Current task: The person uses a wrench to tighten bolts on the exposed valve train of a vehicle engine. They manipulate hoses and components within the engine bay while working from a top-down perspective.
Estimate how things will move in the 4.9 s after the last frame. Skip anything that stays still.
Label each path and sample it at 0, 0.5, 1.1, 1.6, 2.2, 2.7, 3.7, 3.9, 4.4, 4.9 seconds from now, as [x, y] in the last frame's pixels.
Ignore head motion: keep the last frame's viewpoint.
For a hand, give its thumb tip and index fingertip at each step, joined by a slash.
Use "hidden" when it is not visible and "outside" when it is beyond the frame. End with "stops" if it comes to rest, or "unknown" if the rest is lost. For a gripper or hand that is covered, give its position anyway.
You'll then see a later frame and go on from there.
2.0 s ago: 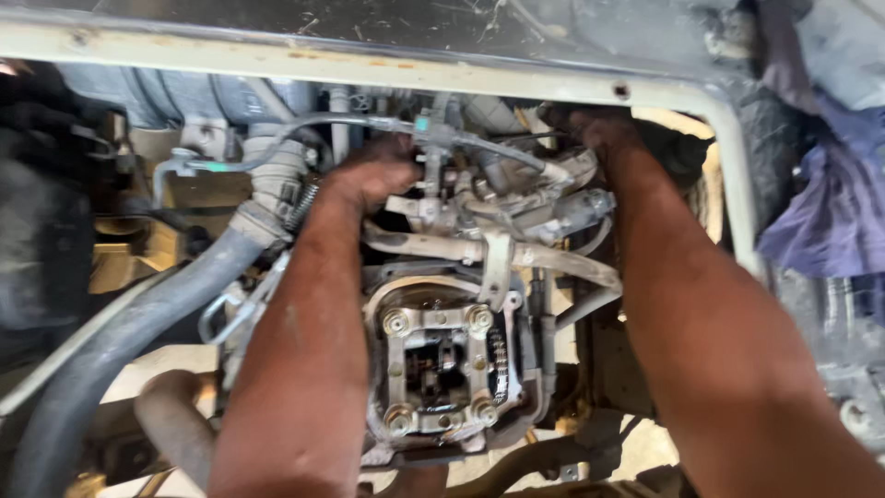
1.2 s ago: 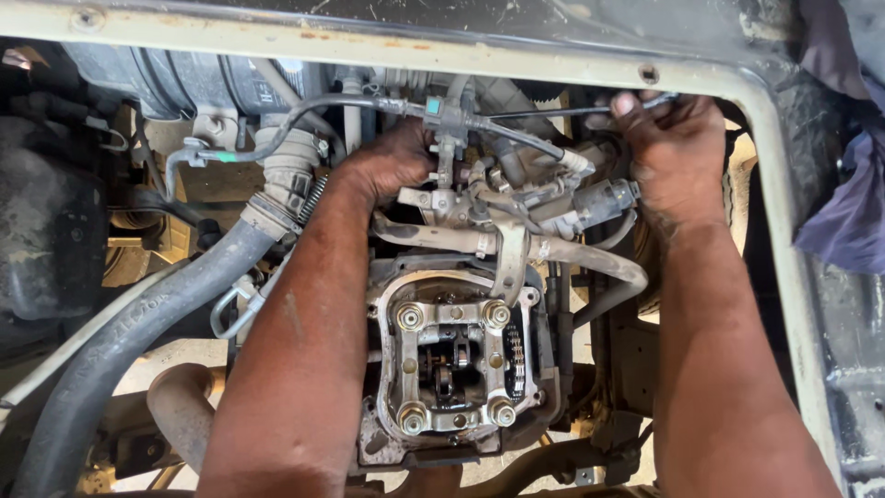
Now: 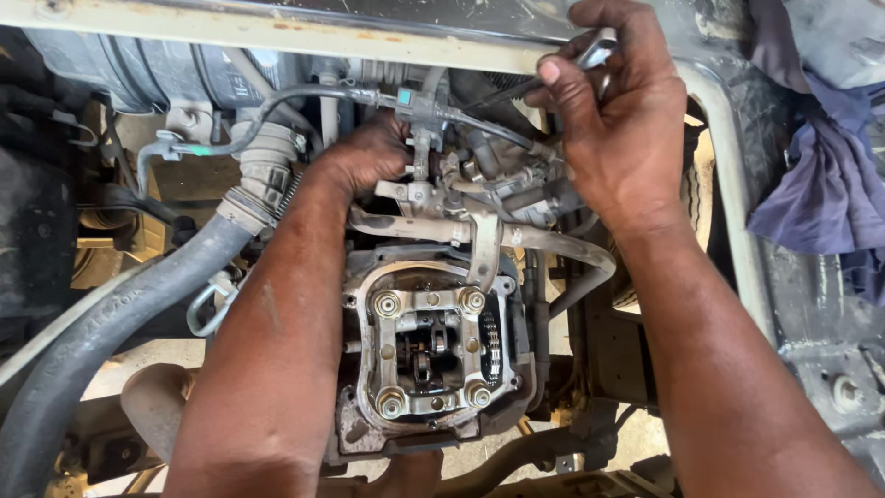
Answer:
silver ring wrench: [523, 86] [540, 104] [600, 283] [598, 286] [598, 278] [594, 276] [588, 277] [589, 274] [596, 275] [596, 268]
throttle body and intake manifold assembly: [487, 180] [487, 180] [487, 180] [481, 198] [486, 190] [483, 186] [479, 190] [481, 190] [480, 197] [480, 187]
left hand: [413, 175]/[424, 140] [412, 171]/[433, 149] [426, 170]/[426, 155] [397, 163]/[397, 165] [430, 185]/[423, 186] [422, 179]/[425, 185] [425, 180]/[425, 159] [433, 178]/[425, 169] [427, 178]/[440, 163] [430, 171]/[437, 160]
right hand: [555, 66]/[584, 26] [643, 96]/[629, 90] [594, 153]/[619, 167] [537, 184]/[576, 177] [540, 181]/[571, 170] [533, 179]/[569, 175] [532, 181]/[577, 169] [533, 180]/[569, 173] [535, 175]/[574, 162] [543, 174]/[575, 166]

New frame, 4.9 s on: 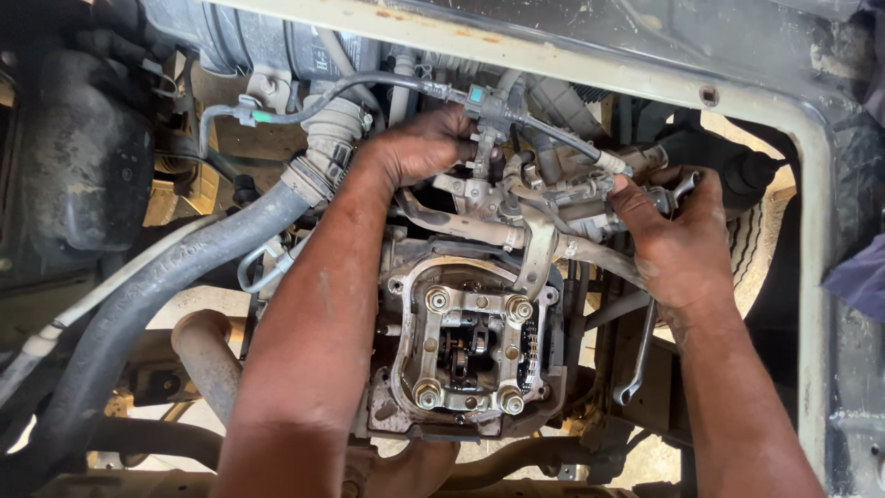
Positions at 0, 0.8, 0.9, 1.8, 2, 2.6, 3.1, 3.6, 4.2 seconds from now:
left hand: [495, 160]/[502, 150] [472, 166]/[453, 168] [483, 160]/[484, 156] [467, 181]/[493, 144] [460, 176]/[492, 138] [489, 172]/[493, 155] [485, 156]/[488, 159] [487, 158]/[500, 131] [465, 155]/[467, 125]

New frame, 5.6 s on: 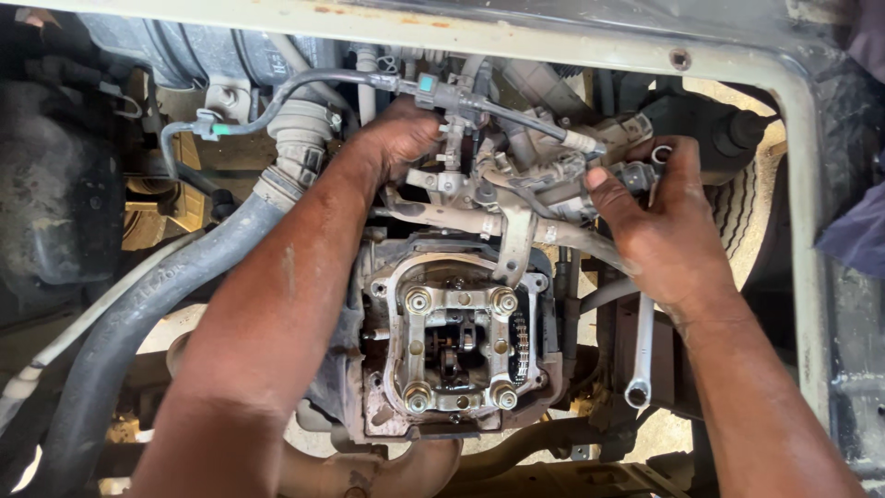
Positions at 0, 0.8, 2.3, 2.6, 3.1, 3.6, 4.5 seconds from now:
silver ring wrench: [649, 279] [641, 277] [643, 273] [641, 275] [639, 275] [639, 279] [632, 271]
left hand: [446, 134]/[448, 138] [419, 129]/[421, 133] [412, 116]/[408, 124] [414, 117]/[410, 127] [432, 130]/[434, 133] [437, 125]/[441, 129] [426, 134]/[432, 134]
right hand: [593, 174]/[631, 160] [585, 173]/[658, 134] [590, 169]/[634, 146] [585, 170]/[621, 157] [582, 171]/[630, 140] [579, 175]/[633, 146] [578, 166]/[641, 133]

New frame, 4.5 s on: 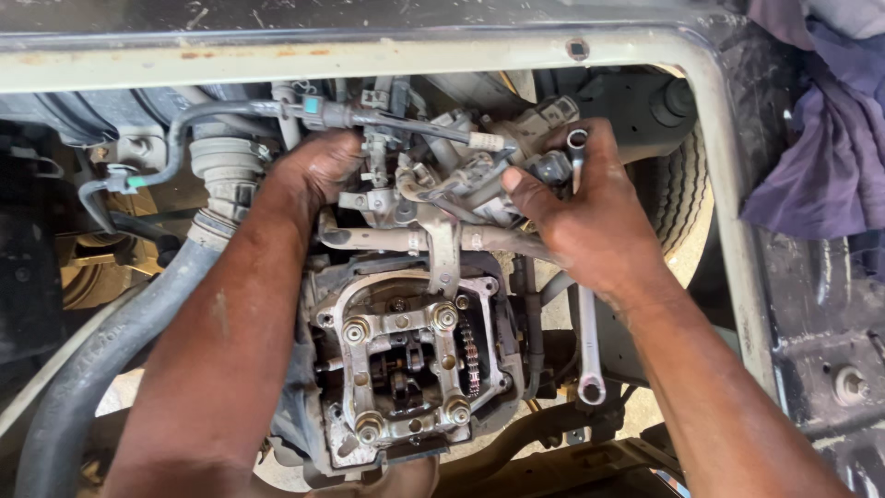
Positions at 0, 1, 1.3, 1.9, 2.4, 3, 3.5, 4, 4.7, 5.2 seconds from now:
left hand: [376, 150]/[385, 148] [376, 148]/[387, 148] [375, 137]/[375, 147] [391, 140]/[375, 133] [393, 136]/[390, 133] [387, 142]/[390, 143] [375, 143]/[375, 149] [379, 139]/[385, 142] [383, 142]/[392, 144] [380, 146]/[386, 150]
right hand: [513, 170]/[572, 126] [511, 175]/[587, 132] [509, 171]/[587, 125] [509, 175]/[588, 128] [502, 176]/[550, 140] [503, 178]/[543, 151] [512, 176]/[557, 142] [513, 167]/[548, 145] [506, 162]/[542, 136] [510, 163]/[552, 136]

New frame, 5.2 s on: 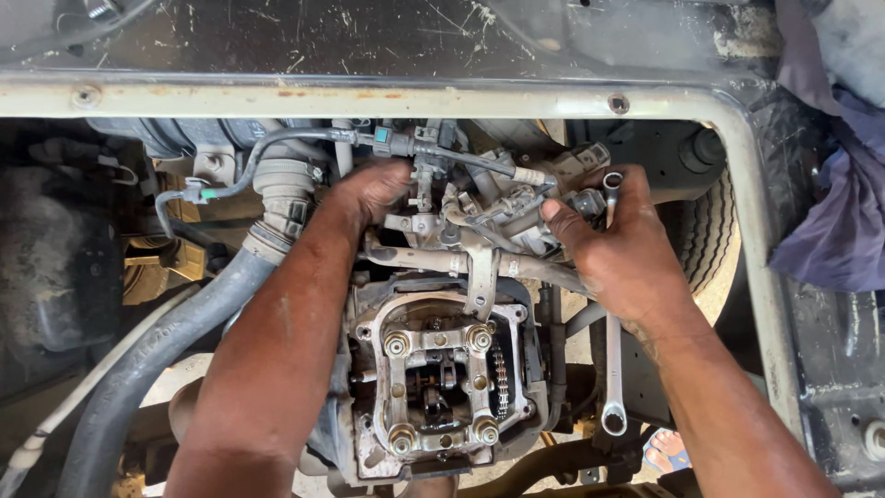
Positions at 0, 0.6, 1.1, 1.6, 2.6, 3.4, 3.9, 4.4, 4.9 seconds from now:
left hand: [416, 180]/[420, 184] [417, 176]/[420, 181] [419, 180]/[426, 185] [428, 186]/[428, 185] [409, 223]/[424, 166] [407, 218]/[414, 212] [419, 227]/[414, 186] [403, 226]/[428, 204] [401, 221]/[407, 179]
right hand: [547, 208]/[584, 186] [545, 206]/[613, 178] [546, 210]/[606, 180] [548, 211]/[582, 188] stops

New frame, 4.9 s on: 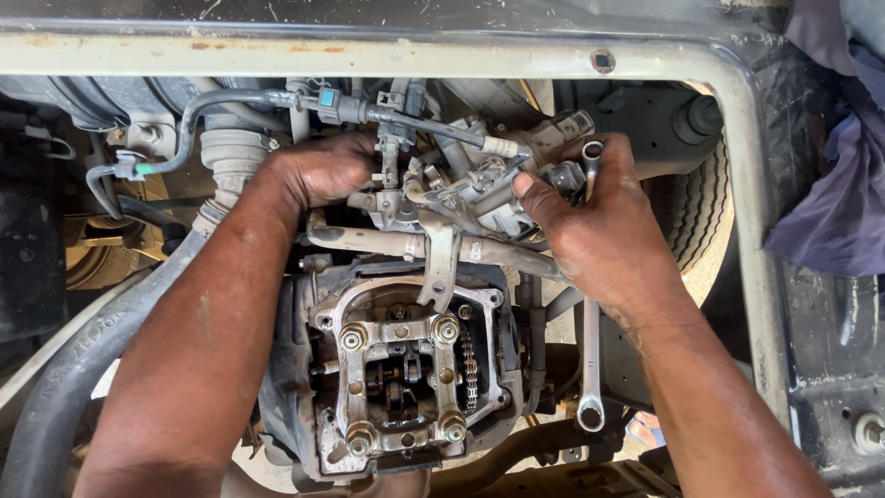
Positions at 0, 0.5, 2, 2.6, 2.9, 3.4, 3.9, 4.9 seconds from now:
silver ring wrench: [590, 285] [586, 265] [590, 185] [591, 190] [595, 195] [593, 207] [582, 206] [617, 203]
throttle body and intake manifold assembly: [465, 185] [465, 174] [493, 133] [485, 135] [487, 141] [483, 146] [470, 140] [481, 144]
small metal bolt: hidden hidden [397, 227] [391, 231] [388, 232] [430, 238] [473, 244] hidden
left hand: [372, 194]/[380, 147] [355, 130]/[364, 124] [416, 261]/[432, 250] [416, 265]/[429, 251] [421, 263]/[428, 239] [439, 264]/[422, 262] [470, 255]/[476, 232] [4, 220]/outside
right hand: [521, 181]/[563, 159] [521, 174]/[562, 145] [519, 86]/[542, 85] [515, 93]/[551, 122] [513, 87]/[544, 123] [514, 92]/[547, 126] [497, 92]/[547, 146] [508, 102]/[577, 133]

